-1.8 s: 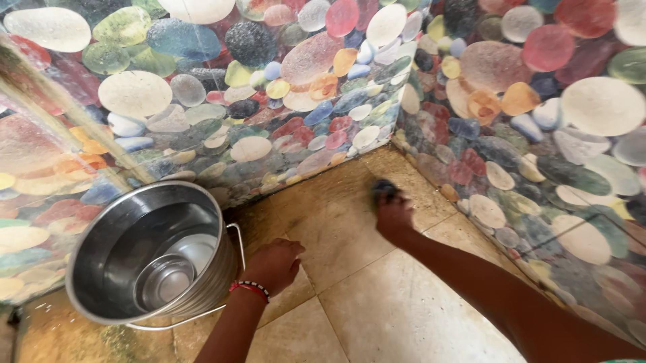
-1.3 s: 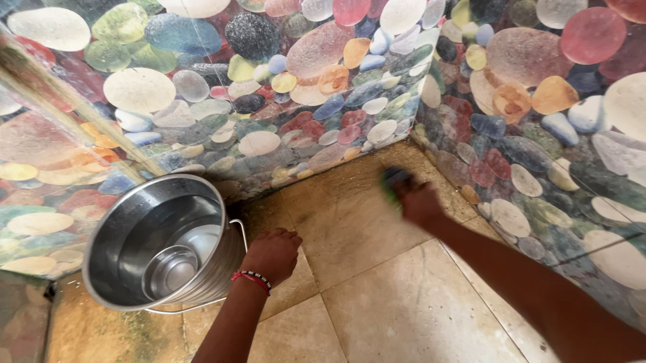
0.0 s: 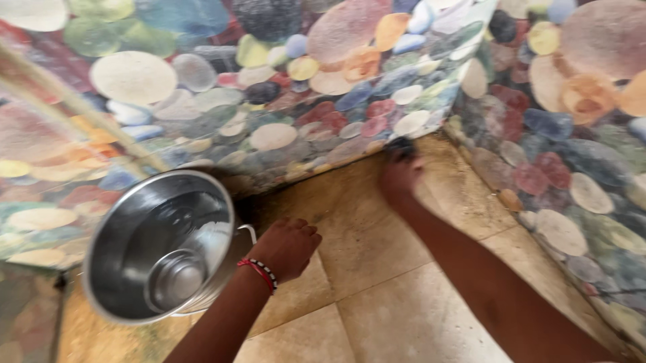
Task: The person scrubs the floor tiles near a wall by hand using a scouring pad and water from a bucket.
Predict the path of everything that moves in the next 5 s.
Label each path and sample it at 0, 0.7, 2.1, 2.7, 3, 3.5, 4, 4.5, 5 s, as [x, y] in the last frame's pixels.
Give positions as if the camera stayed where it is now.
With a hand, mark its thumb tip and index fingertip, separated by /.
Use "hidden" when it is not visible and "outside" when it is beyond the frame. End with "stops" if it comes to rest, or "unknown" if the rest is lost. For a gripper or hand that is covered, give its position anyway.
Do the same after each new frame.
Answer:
black scrub brush with green bristles: [401, 154] [423, 180] [454, 165] [448, 147] [424, 182] [351, 216] [362, 180] [395, 177] [359, 207]
left hand: [305, 253]/[311, 244] [309, 260]/[315, 250] [320, 278]/[324, 265] [316, 288]/[321, 273] [316, 288]/[322, 272] [317, 291]/[322, 276] [305, 294]/[307, 282] [302, 295]/[303, 286] [310, 294]/[308, 289]
right hand: [388, 167]/[401, 147] [424, 203]/[425, 174] [442, 182]/[451, 159] [433, 166]/[441, 144] [433, 203]/[422, 179] [368, 236]/[351, 217] [371, 202]/[361, 178] [405, 197]/[401, 180] [379, 231]/[360, 208]

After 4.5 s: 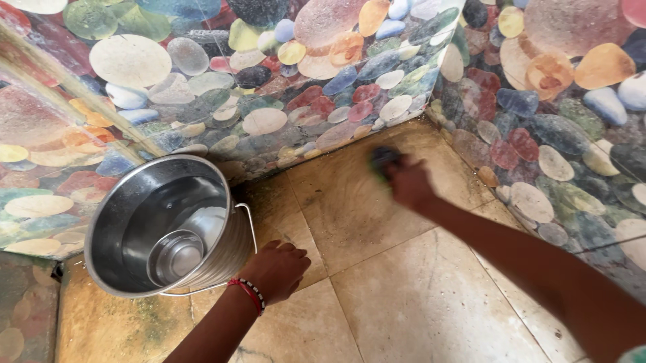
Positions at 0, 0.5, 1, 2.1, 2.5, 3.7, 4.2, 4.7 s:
black scrub brush with green bristles: [387, 165] [353, 195] [313, 175] [345, 183] [391, 198] [400, 191] [412, 187] [412, 189]
small steel bowl: [176, 257] [176, 257] [176, 257] [176, 257] [176, 257] [176, 257] [176, 257] [163, 243]
left hand: [300, 277]/[301, 269] [309, 276]/[306, 272] [294, 285]/[293, 281] [314, 280]/[315, 269] [313, 277]/[311, 269] [313, 261]/[316, 248] [167, 241]/[151, 228] [158, 234]/[156, 223]
right hand: [396, 184]/[393, 169] [373, 217]/[354, 196] [321, 198]/[317, 180] [361, 204]/[342, 182] [413, 224]/[393, 199] [400, 212]/[401, 189] [382, 207]/[384, 182] [370, 208]/[367, 183]

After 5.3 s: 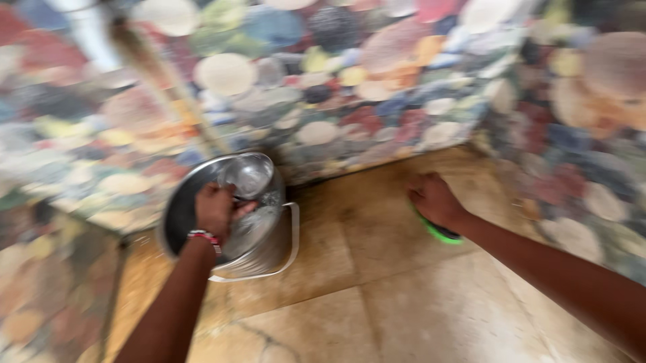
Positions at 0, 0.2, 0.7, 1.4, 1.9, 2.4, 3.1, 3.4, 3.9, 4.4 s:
black scrub brush with green bristles: [437, 221] [437, 221] [437, 221] [429, 211] [462, 169] [352, 190] [407, 206] [400, 225] [448, 201] [512, 223]
small steel bowl: [247, 175] [312, 148] [467, 93] [393, 127] [315, 159] [304, 162] [351, 180] [370, 188] [437, 180] [455, 152]
left hand: [234, 186]/[235, 188] [288, 151]/[289, 154] [456, 85]/[434, 93] [370, 127]/[366, 137] [291, 169]/[293, 175] [285, 171]/[286, 179] [335, 182]/[334, 188] [351, 191]/[349, 196] [418, 176]/[407, 181] [426, 154]/[422, 160]
right hand: [410, 192]/[408, 186] [423, 161]/[419, 161] [468, 114]/[464, 117] [431, 237]/[439, 200] [448, 179]/[466, 160] [366, 204]/[368, 181] [411, 231]/[416, 199] [418, 252]/[411, 217] [447, 221]/[454, 188] [505, 245]/[518, 217]

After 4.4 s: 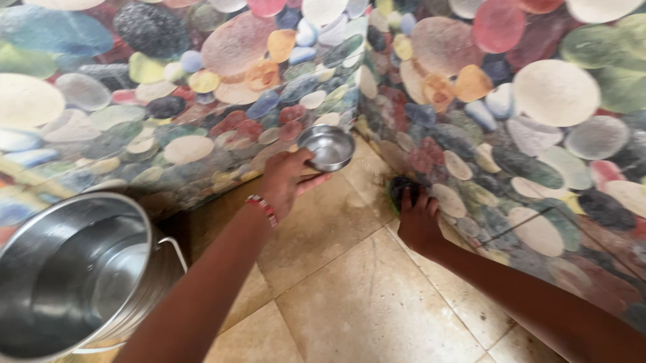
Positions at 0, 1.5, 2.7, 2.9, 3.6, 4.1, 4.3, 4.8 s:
black scrub brush with green bristles: [406, 197] [313, 242] [303, 170] [266, 208] [347, 211] [358, 218] [391, 189] [335, 240]
small steel bowl: [326, 148] [95, 215] stops
left hand: [311, 152]/[310, 159] [195, 233]/[176, 219] [192, 245]/[204, 228] [187, 247]/[199, 229] stops
right hand: [404, 218]/[410, 190] [324, 255]/[315, 234] [306, 194]/[305, 169] [285, 234]/[266, 213] [361, 232]/[339, 217] [370, 242]/[353, 225] [393, 210]/[384, 191] [341, 258]/[327, 242]

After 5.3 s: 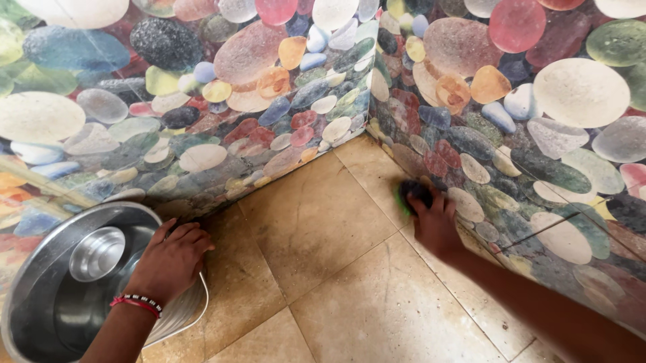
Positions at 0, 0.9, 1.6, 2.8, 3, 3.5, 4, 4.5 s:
black scrub brush with green bristles: [415, 199] [384, 171] [344, 181] [414, 199] [399, 185] [376, 197] [360, 234] [364, 259]
left hand: [199, 258]/[211, 244] [214, 254]/[215, 208] [213, 256]/[217, 214] [208, 255]/[213, 220] stops
right hand: [412, 221]/[406, 199] [378, 188]/[379, 168] [349, 200]/[340, 181] [417, 218]/[416, 203] [401, 203]/[403, 189] [380, 215]/[379, 202] [373, 252]/[367, 244] [372, 282]/[371, 273]

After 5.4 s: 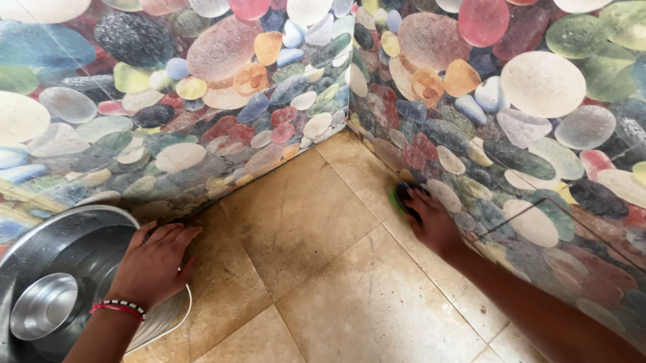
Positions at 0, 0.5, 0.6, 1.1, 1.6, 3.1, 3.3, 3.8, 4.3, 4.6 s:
black scrub brush with green bristles: [409, 202] [401, 191] [412, 200] [385, 173] [376, 165] [325, 194] [355, 171] [359, 208] [338, 197] [372, 183]
right hand: [410, 218]/[409, 203] [397, 205]/[398, 189] [412, 218]/[414, 199] [377, 186]/[378, 171] [373, 179]/[371, 163] [336, 213]/[323, 198] [365, 181]/[363, 167] [367, 229]/[359, 217] [354, 217]/[334, 206] [379, 202]/[373, 190]

